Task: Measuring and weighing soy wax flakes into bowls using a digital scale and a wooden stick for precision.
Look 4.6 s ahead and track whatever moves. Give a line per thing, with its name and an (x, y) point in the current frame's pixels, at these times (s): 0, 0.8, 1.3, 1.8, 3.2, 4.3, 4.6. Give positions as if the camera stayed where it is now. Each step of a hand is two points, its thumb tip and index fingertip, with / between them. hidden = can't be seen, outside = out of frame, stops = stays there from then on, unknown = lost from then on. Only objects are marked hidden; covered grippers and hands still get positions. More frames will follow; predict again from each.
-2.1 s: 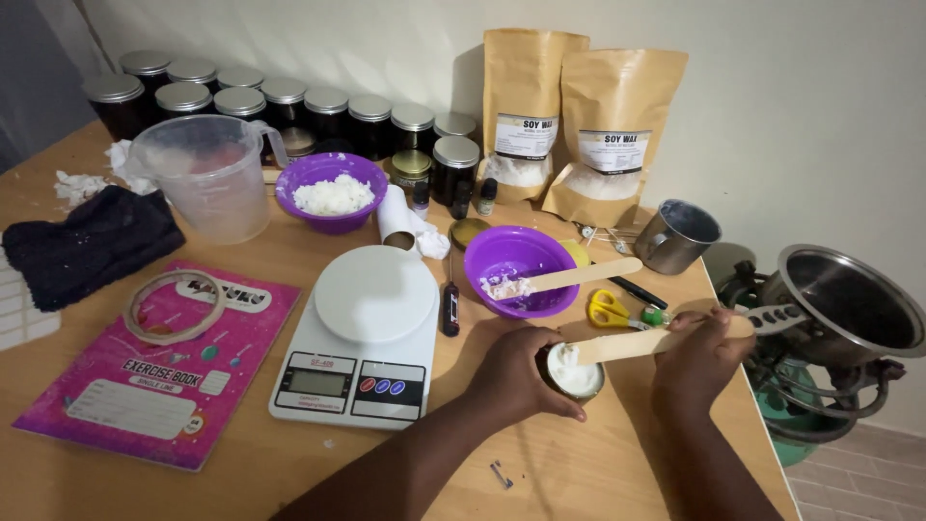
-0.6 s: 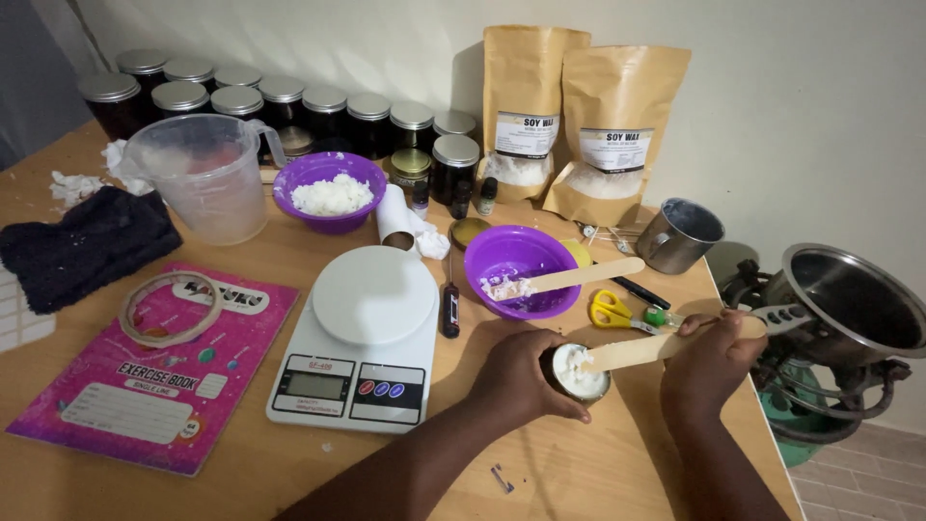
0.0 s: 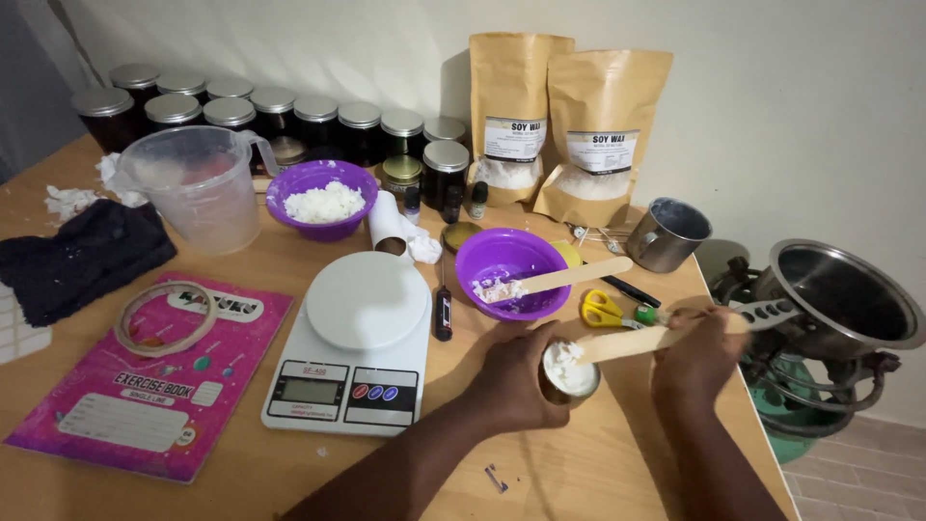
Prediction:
small jar of white wax: (569, 373) (565, 370) (564, 371) (563, 372) (562, 368) (531, 269) (505, 238)
flat wooden stick: (654, 339) (670, 337) (654, 336) (636, 336) (651, 334) (640, 265) (592, 274)
left hand: (575, 413)/(562, 326) (569, 420)/(564, 349) (566, 419)/(561, 345) (561, 419)/(565, 340) (566, 415)/(560, 337) (534, 299)/(537, 242) (502, 252)/(518, 209)
right hand: (714, 319)/(712, 310) (742, 312)/(737, 309) (718, 312)/(709, 312) (697, 311)/(686, 310) (715, 313)/(706, 314) (697, 263)/(686, 254) (632, 279)/(617, 279)

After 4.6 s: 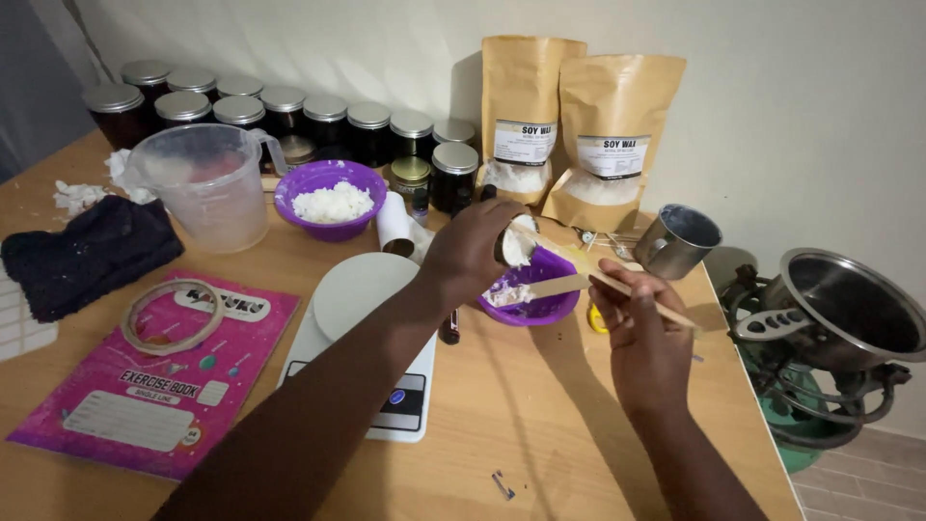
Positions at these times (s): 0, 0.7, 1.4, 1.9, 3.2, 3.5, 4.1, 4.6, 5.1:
small jar of white wax: (517, 242) (526, 236) (537, 236) hidden (571, 373) (573, 373) (575, 376) (574, 373) (569, 371)
flat wooden stick: (605, 281) (595, 304) (603, 302) (623, 306) (694, 333) (680, 336) (634, 350) (688, 336) (700, 335)
left hand: (513, 256)/(530, 213) (500, 238)/(543, 212) (511, 232)/(557, 214) (519, 227)/(556, 204) (587, 419)/(566, 346) (586, 422)/(568, 351) (588, 422)/(569, 347) (575, 417)/(564, 326) (583, 416)/(561, 342)
right hand: (646, 286)/(630, 286) (616, 308)/(605, 313) (625, 307)/(619, 318) (640, 305)/(630, 313) (750, 291)/(757, 284) (736, 298)/(740, 300) (672, 331)/(683, 321) (752, 305)/(755, 305) (762, 300)/(773, 296)

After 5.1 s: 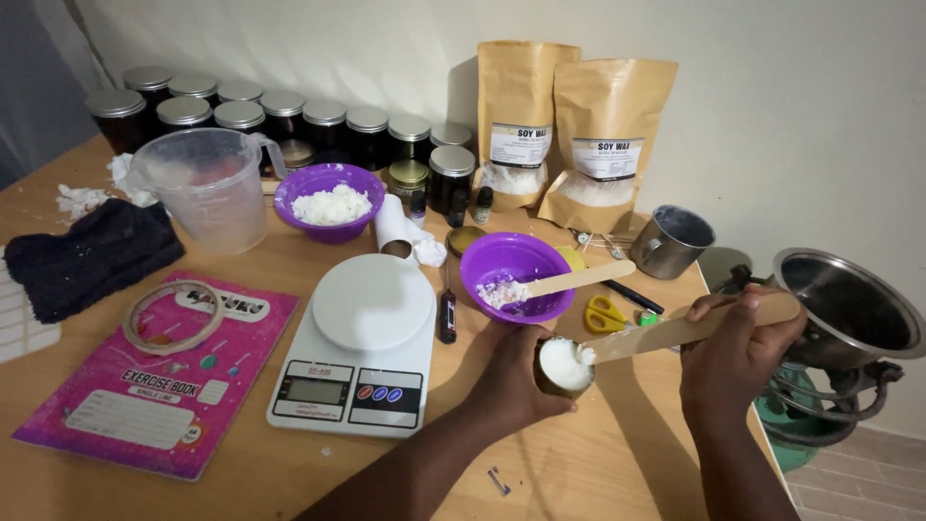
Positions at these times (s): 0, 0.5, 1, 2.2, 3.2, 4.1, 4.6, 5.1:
small jar of white wax: (563, 368) (564, 369) (565, 372) (571, 374) (570, 369) (570, 368) (569, 368) (570, 316)
flat wooden stick: (689, 330) (662, 333) (639, 340) (660, 337) (701, 327) (666, 336) (647, 341) (666, 293)
left hand: (576, 412)/(554, 340) (573, 416)/(564, 342) (568, 405)/(566, 332) (577, 422)/(565, 346) (578, 408)/(562, 340) (576, 415)/(576, 352) (579, 412)/(576, 349) (586, 350)/(567, 285)
right hand: (748, 295)/(758, 291) (717, 300)/(719, 302) (675, 320)/(679, 310) (711, 299)/(711, 305) (757, 290)/(765, 287) (713, 307)/(718, 305) (694, 319)/(692, 317) (732, 272)/(722, 279)

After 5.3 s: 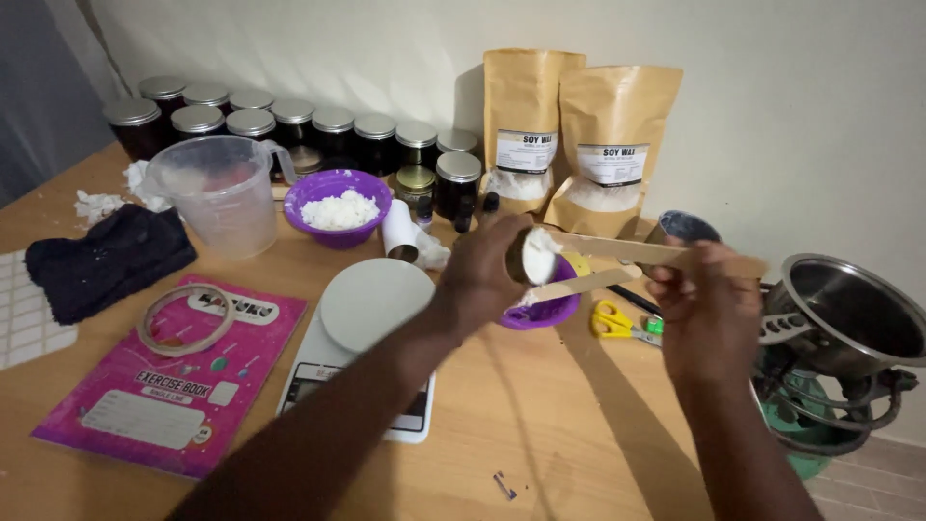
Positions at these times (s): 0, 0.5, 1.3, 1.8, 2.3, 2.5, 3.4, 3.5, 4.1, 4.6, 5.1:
small jar of white wax: (532, 256) (516, 253) (533, 217) (586, 388) stops
flat wooden stick: (655, 255) (611, 297) (626, 297) (607, 300) (519, 304) (486, 305) (474, 296) (468, 296) (466, 296) (463, 298) (462, 291)
flat wooden stick: (577, 285) (577, 285) (577, 285) (577, 285) (577, 285) (577, 285) (585, 311) (594, 309) (558, 301) (537, 294) (566, 294)
left hand: (534, 276)/(539, 231) (506, 257)/(540, 223) (514, 230)/(528, 196) (592, 427)/(577, 369) (543, 335)/(527, 281) (494, 300)/(491, 281) (465, 291)/(477, 279) (460, 290)/(472, 276) (459, 292)/(470, 283) (454, 298)/(479, 292) (448, 286)/(464, 277)
right hand: (709, 251)/(703, 256) (625, 302)/(616, 311) (646, 294)/(632, 307) (623, 303)/(617, 292) (550, 381)/(588, 284) (624, 290)/(661, 284) (610, 293)/(585, 297) (606, 301)/(590, 298) (570, 330)/(564, 307) (559, 352)/(544, 325) (577, 325)/(581, 300)

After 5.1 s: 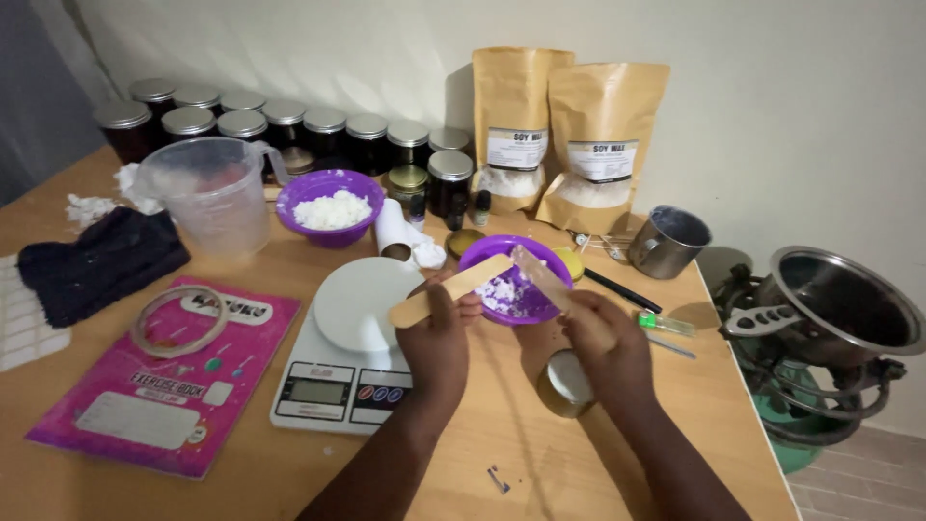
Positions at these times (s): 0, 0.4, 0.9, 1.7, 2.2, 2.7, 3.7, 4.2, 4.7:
flat wooden stick: (451, 289) (460, 287) (506, 306) (515, 304) (505, 298) (507, 301) (503, 305) (497, 299) (522, 314)
flat wooden stick: (554, 291) (593, 288) (575, 296) (579, 297) (595, 297) (583, 297) (563, 307) (591, 306) (587, 303)
left hand: (437, 285)/(454, 276) (452, 282)/(460, 264) (496, 304)/(506, 285) (512, 307)/(523, 280) (506, 300)/(516, 273) (512, 309)/(519, 280) (506, 309)/(513, 285) (502, 308)/(508, 281) (530, 326)/(544, 296)
right hand: (565, 322)/(569, 297) (622, 294)/(598, 301) (611, 303)/(592, 289) (612, 306)/(591, 295) (633, 299)/(607, 290) (618, 300)/(594, 287) (573, 310)/(566, 324) (603, 309)/(597, 319) (601, 306)/(597, 315)

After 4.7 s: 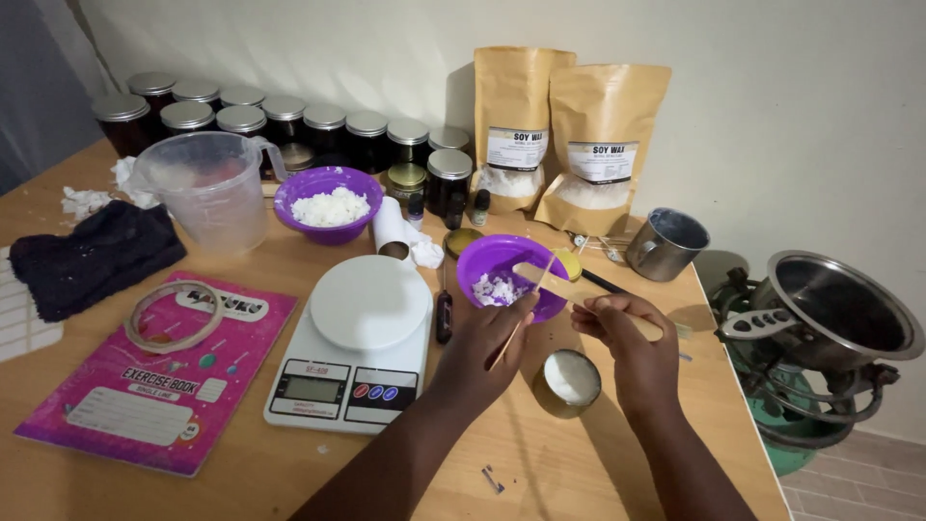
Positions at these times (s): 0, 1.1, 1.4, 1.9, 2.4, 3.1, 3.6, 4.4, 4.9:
flat wooden stick: (522, 311) (487, 289) (472, 282) (467, 288) (457, 281) (477, 287) (472, 291) (473, 275) (471, 273)
flat wooden stick: (587, 301) (616, 296) (613, 295) (617, 286) (517, 308) (615, 300) (639, 322) (674, 341) (675, 334)
left hand: (530, 324)/(544, 294) (489, 292)/(498, 264) (466, 281)/(472, 261) (483, 277)/(472, 285) (441, 268)/(472, 290) (447, 275)/(479, 310) (435, 278)/(466, 294) (453, 274)/(459, 298) (598, 420)/(537, 343)
right hand: (602, 305)/(597, 314) (627, 305)/(629, 319) (621, 298)/(621, 310) (620, 294)/(615, 289) (534, 364)/(523, 337) (694, 293)/(640, 285) (713, 285)/(717, 277) (764, 299)/(738, 278) (747, 288)/(736, 268)

